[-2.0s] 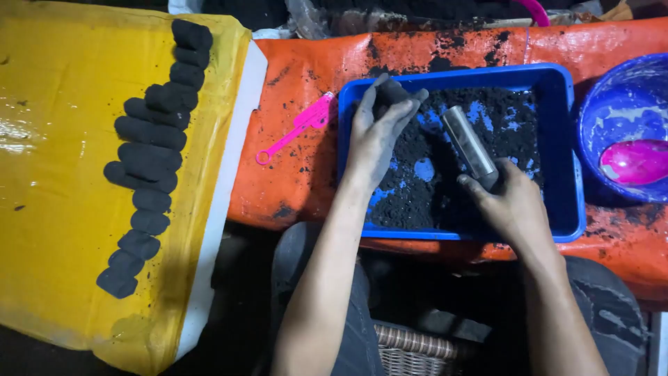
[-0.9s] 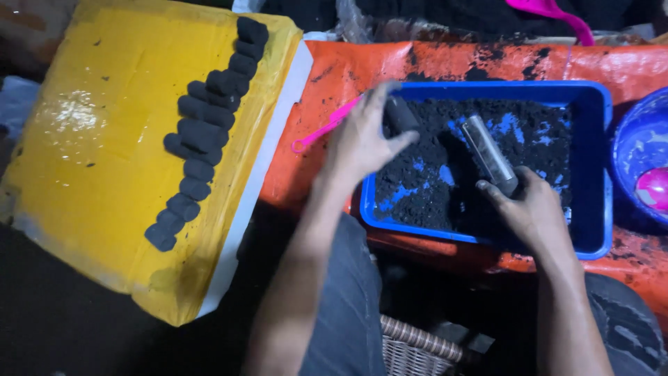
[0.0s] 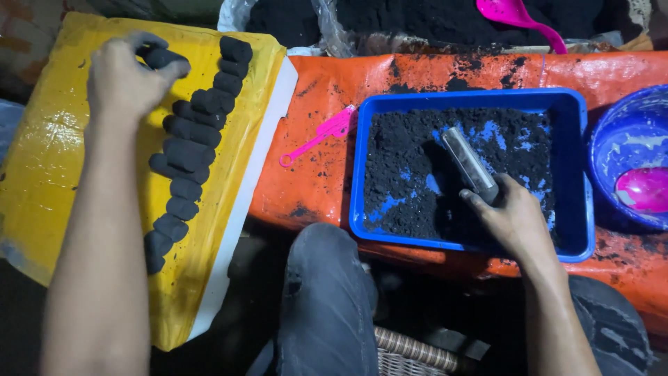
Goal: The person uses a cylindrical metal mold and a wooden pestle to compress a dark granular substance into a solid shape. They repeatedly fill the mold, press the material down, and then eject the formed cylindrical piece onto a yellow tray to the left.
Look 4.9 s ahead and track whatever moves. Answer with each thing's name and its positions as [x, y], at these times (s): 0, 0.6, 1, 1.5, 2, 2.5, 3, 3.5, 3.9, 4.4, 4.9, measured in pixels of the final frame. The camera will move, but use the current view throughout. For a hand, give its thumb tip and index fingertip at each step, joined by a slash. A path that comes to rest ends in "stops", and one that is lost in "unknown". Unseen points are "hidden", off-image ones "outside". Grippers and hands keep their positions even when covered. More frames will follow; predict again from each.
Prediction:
black cylindrical briquette: [163, 60] [173, 83] [188, 89] [192, 89] stops
metal tube mold: [469, 160] [463, 157] [465, 157] [465, 157] [468, 158] [421, 146] [433, 141] [413, 127] [382, 112] [368, 91] [374, 91]
wooden pestle: [488, 192] [485, 188] [485, 188] [485, 188] [488, 189] [478, 183] [490, 192] [533, 166] [504, 138] [515, 155] [515, 155]
left hand: [184, 65]/[165, 50] [192, 88]/[176, 82] [177, 76]/[184, 77] [183, 70]/[186, 74] [278, 68]/[333, 24] [403, 152]/[422, 135] [414, 123]/[438, 119] [390, 137]/[407, 117] [393, 128]/[386, 126] [384, 104]/[373, 99] [392, 99]/[382, 107]
right hand: [465, 193]/[485, 196] [462, 191]/[485, 198] [462, 190]/[484, 195] [464, 191]/[485, 196] [465, 191]/[485, 193] [482, 214]/[487, 190] [511, 218]/[501, 227] [529, 198]/[554, 186] [465, 171]/[483, 144] [371, 159]/[373, 135] [397, 196]/[393, 163]

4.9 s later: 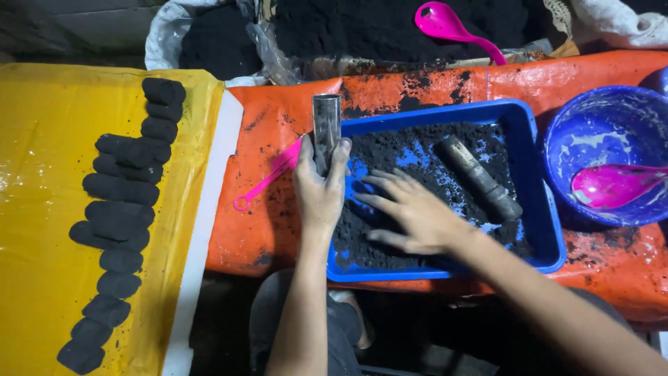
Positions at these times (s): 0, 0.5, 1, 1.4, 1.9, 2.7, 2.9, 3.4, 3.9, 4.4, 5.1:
metal tube mold: [327, 132] [335, 129] [336, 131] [345, 132] [348, 132] [355, 137] [359, 156] [403, 175] [379, 152] [383, 151] [386, 152]
left hand: [347, 139]/[337, 147] [354, 137]/[344, 143] [355, 142]/[344, 145] [360, 147]/[344, 143] [363, 147]/[348, 145] [373, 155]/[359, 148] [374, 169]/[366, 169] [417, 180]/[406, 156] [393, 167]/[384, 154] stops
right hand: [368, 237]/[359, 200] [372, 240]/[361, 224] [398, 233]/[400, 168] [410, 197]/[405, 163] [405, 188]/[415, 187] [462, 145]/[458, 141] [454, 143]/[445, 142] [459, 123]/[461, 124] [461, 127]/[456, 145] [434, 167]/[451, 137] [433, 174]/[432, 151]

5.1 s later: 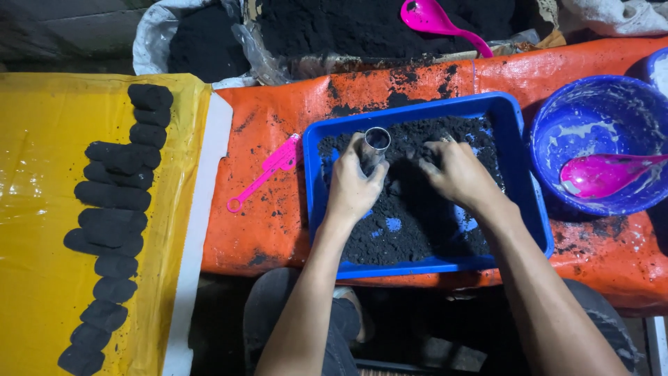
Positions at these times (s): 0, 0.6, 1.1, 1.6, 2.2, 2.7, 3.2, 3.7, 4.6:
metal tube mold: [374, 148] [388, 153] [400, 158] [417, 173] stops
left hand: [382, 164]/[377, 149] [391, 173]/[389, 155] [396, 179]/[398, 158] [433, 179]/[426, 156] [431, 183]/[427, 155] [436, 186]/[421, 168] [430, 188]/[412, 173] [432, 189]/[414, 172] [425, 192]/[412, 170]
right hand: [421, 168]/[421, 146] [432, 162]/[434, 133] [426, 150]/[425, 131] [417, 165]/[421, 160] [421, 182]/[409, 149] [449, 206]/[446, 169] [425, 246]/[423, 216] [411, 253]/[404, 250] [435, 178]/[440, 156]

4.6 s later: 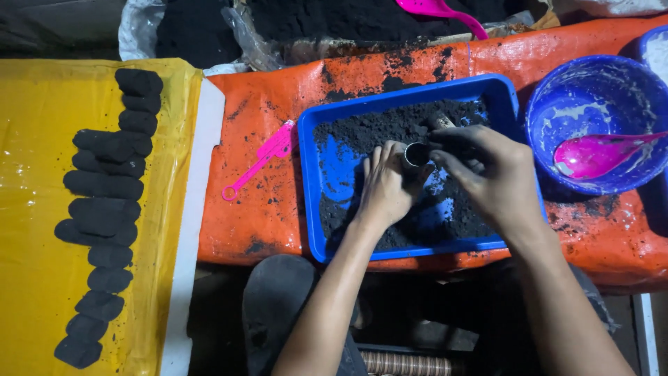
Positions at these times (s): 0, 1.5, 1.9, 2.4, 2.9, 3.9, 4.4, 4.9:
right hand: [433, 159]/[437, 136] [391, 241]/[390, 227] [416, 243]/[406, 241] [448, 178]/[445, 157] [414, 168]/[413, 154] [398, 242]/[390, 234] [436, 235]/[430, 233] [423, 158]/[426, 139]

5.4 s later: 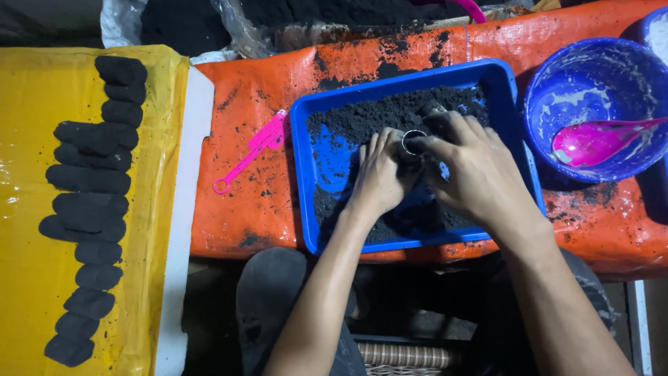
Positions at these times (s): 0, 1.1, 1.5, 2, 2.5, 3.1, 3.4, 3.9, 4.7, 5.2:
left hand: [420, 164]/[406, 138] [412, 181]/[405, 146] [412, 171]/[404, 146] [413, 181]/[402, 149] [413, 175]/[403, 145] [414, 178]/[404, 146] [410, 163]/[403, 150] [413, 183]/[403, 148] [414, 180]/[404, 148] [412, 169]/[406, 152]
right hand: [428, 174]/[421, 139] [422, 161]/[421, 163] [433, 162]/[425, 160] [422, 166]/[426, 158] [435, 169]/[426, 157] [417, 170]/[423, 162] [441, 166]/[423, 155] [417, 169]/[427, 159] [421, 167]/[428, 167] [435, 162]/[439, 163]

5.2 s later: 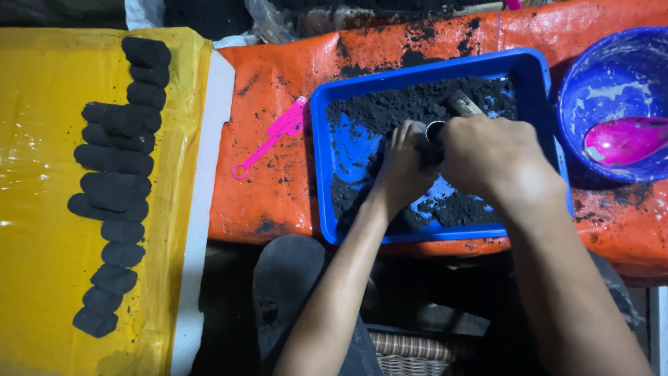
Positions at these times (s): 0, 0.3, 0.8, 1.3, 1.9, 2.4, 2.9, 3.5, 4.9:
wooden pestle: [469, 109] [469, 109] [469, 109] [469, 109] [469, 109] [469, 109] [469, 109] [486, 120] [475, 93]
left hand: [435, 161]/[429, 143] [431, 172]/[426, 144] [431, 172]/[427, 137] [434, 153]/[429, 139] [435, 171]/[426, 138] [434, 170]/[428, 138] [432, 167]/[427, 134] [446, 152]/[429, 138] [447, 152]/[435, 138]
right hand: [461, 154]/[464, 156] [442, 162]/[450, 164] [442, 162]/[451, 162] [474, 152]/[429, 144] [445, 162]/[453, 156] [452, 162]/[442, 153] [446, 157]/[443, 156] [485, 151]/[506, 122] [506, 39]/[468, 75]

